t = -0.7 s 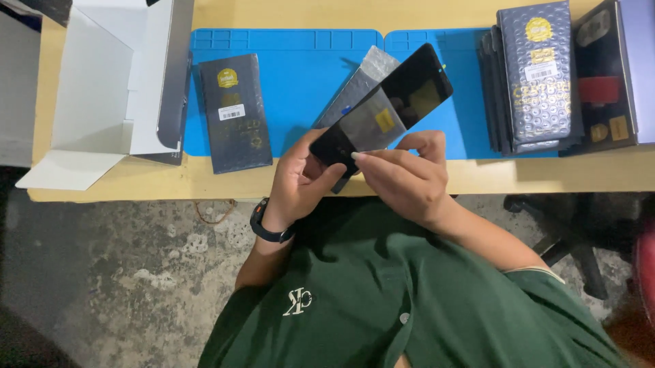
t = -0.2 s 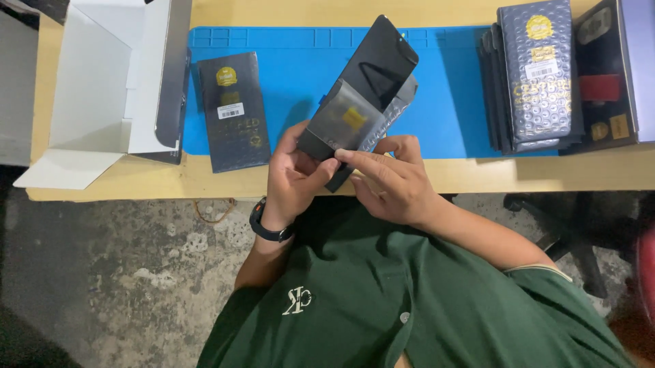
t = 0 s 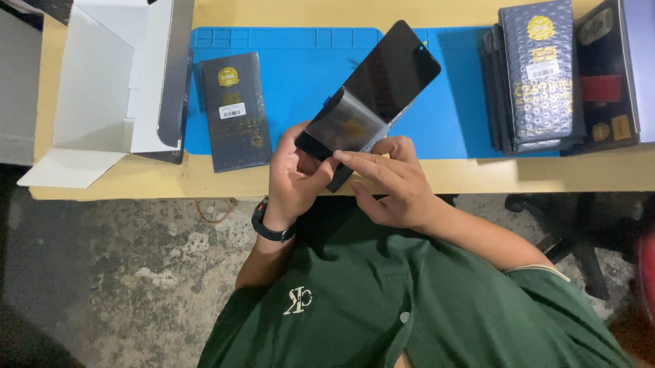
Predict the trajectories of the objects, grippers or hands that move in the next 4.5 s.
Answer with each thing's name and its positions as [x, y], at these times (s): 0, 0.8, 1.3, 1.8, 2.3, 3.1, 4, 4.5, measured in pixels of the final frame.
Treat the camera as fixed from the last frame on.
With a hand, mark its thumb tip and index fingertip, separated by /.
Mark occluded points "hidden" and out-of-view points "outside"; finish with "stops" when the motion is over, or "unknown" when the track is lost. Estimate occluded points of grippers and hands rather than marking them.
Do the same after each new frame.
black phone screen with clear protective film: [368, 94] [401, 168] [398, 170] stops
left hand: [330, 155]/[321, 122] [346, 199]/[355, 163] stops
right hand: [358, 175]/[339, 157] [506, 168]/[495, 149] [500, 166]/[475, 144] [499, 167]/[477, 141] [503, 167]/[478, 138] [498, 168]/[485, 145] stops

